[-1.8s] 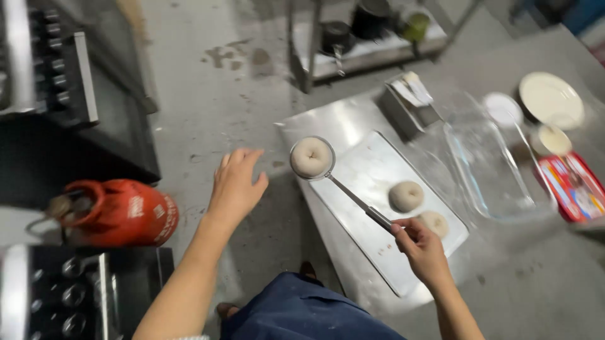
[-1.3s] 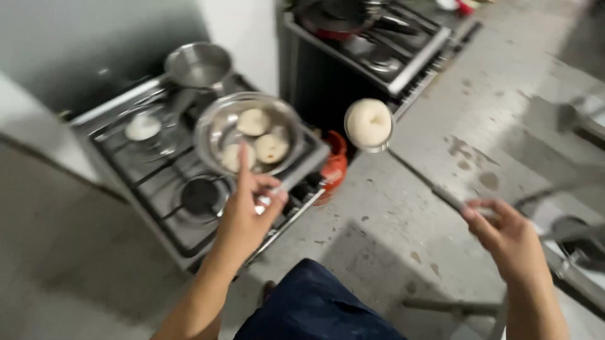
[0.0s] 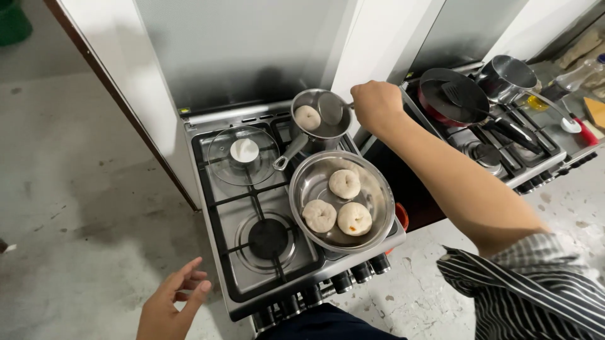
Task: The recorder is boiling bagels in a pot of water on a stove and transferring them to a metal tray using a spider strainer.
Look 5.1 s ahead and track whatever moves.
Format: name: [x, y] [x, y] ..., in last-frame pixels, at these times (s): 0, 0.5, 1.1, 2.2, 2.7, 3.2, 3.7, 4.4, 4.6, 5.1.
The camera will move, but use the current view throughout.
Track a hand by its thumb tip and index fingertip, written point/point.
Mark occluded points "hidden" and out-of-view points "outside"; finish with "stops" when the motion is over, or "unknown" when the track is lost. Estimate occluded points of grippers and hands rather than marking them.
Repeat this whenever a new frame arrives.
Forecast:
metal spider strainer: [344, 106] [361, 101] [350, 105] [349, 122] [357, 110] [354, 111] stops
left hand: [208, 282]/[198, 261] [209, 279]/[201, 255] [207, 283]/[200, 258] [220, 277]/[214, 256] [216, 278]/[208, 260] [221, 280]/[212, 258] [225, 279]/[216, 262] [221, 284]/[214, 264] stops
right hand: [362, 108]/[364, 103] [379, 119]/[386, 112] [372, 117]/[381, 115] [366, 130]/[372, 127] [374, 123]/[381, 120] [377, 125]/[384, 122] [367, 128]/[376, 130] [363, 125]/[373, 128] [367, 120]/[378, 123] [363, 121]/[371, 124]

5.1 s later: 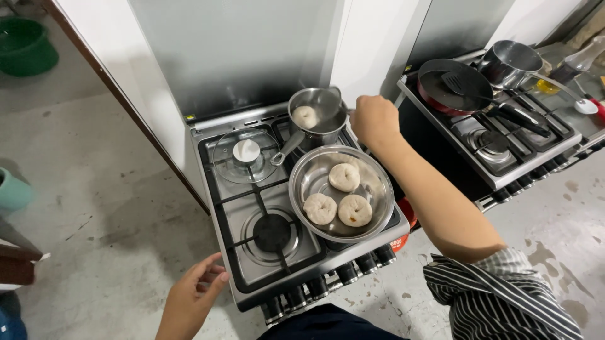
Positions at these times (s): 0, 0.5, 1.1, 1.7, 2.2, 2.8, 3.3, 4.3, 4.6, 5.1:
metal spider strainer: [344, 109] [340, 122] [342, 112] [347, 103] [343, 102] [343, 119] [343, 117] [335, 129] [336, 130] [339, 106]
left hand: [225, 274]/[220, 255] [225, 272]/[220, 257] [226, 270]/[219, 258] [227, 273]/[221, 257] [227, 278]/[221, 260] [234, 276]/[228, 260] [234, 277]/[228, 258] [234, 274]/[229, 257] [238, 270]/[231, 256] [243, 264]/[235, 252]
right hand: [355, 113]/[364, 116] [355, 121]/[361, 122] [360, 117]/[364, 116] [363, 110]/[372, 110] [360, 111]/[368, 111] [355, 120]/[365, 120] [357, 121]/[363, 120] [358, 122]/[364, 121] [362, 123]/[362, 130] [365, 125]/[367, 117]

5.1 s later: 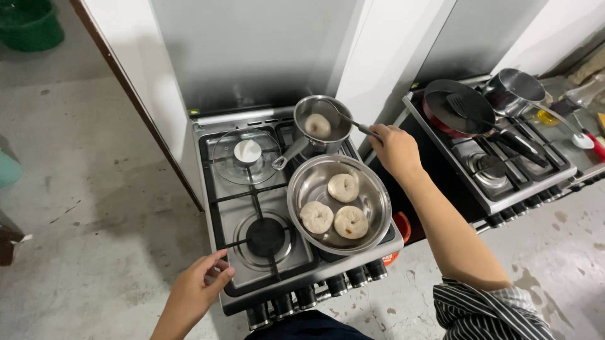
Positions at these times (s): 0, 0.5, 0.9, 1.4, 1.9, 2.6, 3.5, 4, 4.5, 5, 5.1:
metal spider strainer: [346, 117] [363, 111] [362, 120] [361, 110] [360, 118] [359, 117] [430, 238] [437, 328] outside outside outside
left hand: [234, 266]/[226, 253] [227, 267]/[219, 254] [220, 269]/[215, 251] [221, 265]/[214, 252] [214, 270]/[211, 252] [209, 273]/[206, 260] [305, 311]/[311, 291] outside outside outside outside
right hand: [370, 139]/[372, 131] [391, 139]/[394, 129] [391, 146]/[395, 137] [383, 149]/[386, 137] [381, 153]/[384, 143] [374, 162]/[379, 151] [466, 308]/[455, 294] outside outside outside outside

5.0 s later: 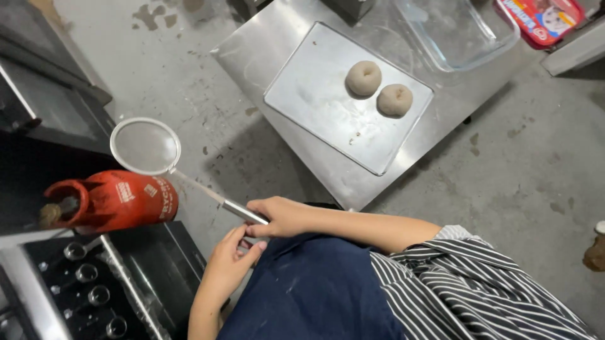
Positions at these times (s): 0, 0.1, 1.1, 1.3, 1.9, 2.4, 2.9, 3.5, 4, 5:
metal spider strainer: [187, 179] [190, 179] [144, 206] [105, 238] outside outside outside outside outside outside
left hand: [263, 241]/[256, 226] [267, 242]/[260, 233] [230, 262]/[214, 248] [198, 282]/[185, 269] outside outside outside outside outside outside
right hand: [250, 233]/[253, 225] [253, 232]/[255, 225] [215, 228]/[221, 223] [181, 250]/[188, 245] [30, 283]/[53, 283] outside outside outside outside outside

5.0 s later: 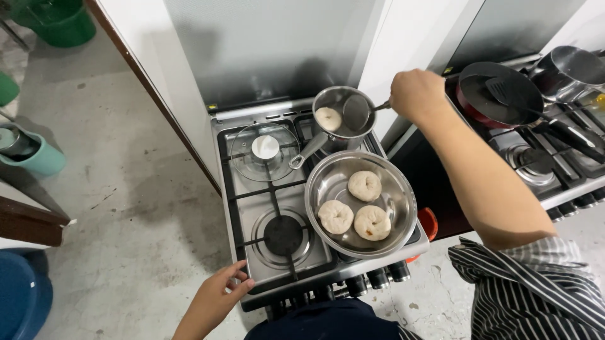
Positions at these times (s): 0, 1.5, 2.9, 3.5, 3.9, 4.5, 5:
metal spider strainer: [372, 110] [382, 99] [373, 102] [376, 105] [376, 118] [364, 132] [371, 106]
right hand: [396, 96]/[401, 96] [409, 93]/[413, 94] [406, 97]/[410, 95] [410, 99]/[414, 96] [404, 111]/[407, 109] [392, 130]/[391, 132] [404, 129]/[399, 118]

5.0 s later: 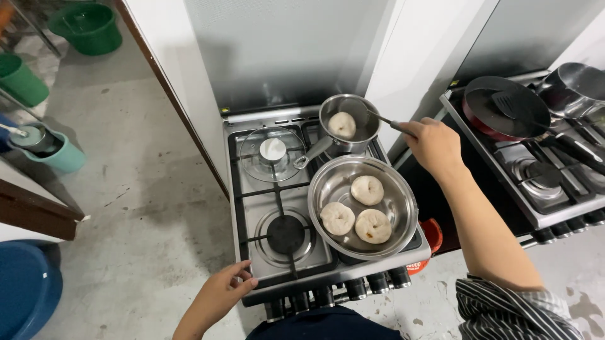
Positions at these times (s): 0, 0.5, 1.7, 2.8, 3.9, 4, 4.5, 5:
metal spider strainer: [374, 114] [381, 116] [364, 121] [369, 137] [385, 107] [386, 108] [376, 119] [374, 109]
right hand: [406, 137]/[401, 126] [418, 145]/[412, 131] [397, 157]/[385, 143] [414, 133]/[411, 137] [418, 138]/[419, 127] [420, 136]/[421, 127] [410, 142]/[409, 134] [405, 142]/[405, 133]

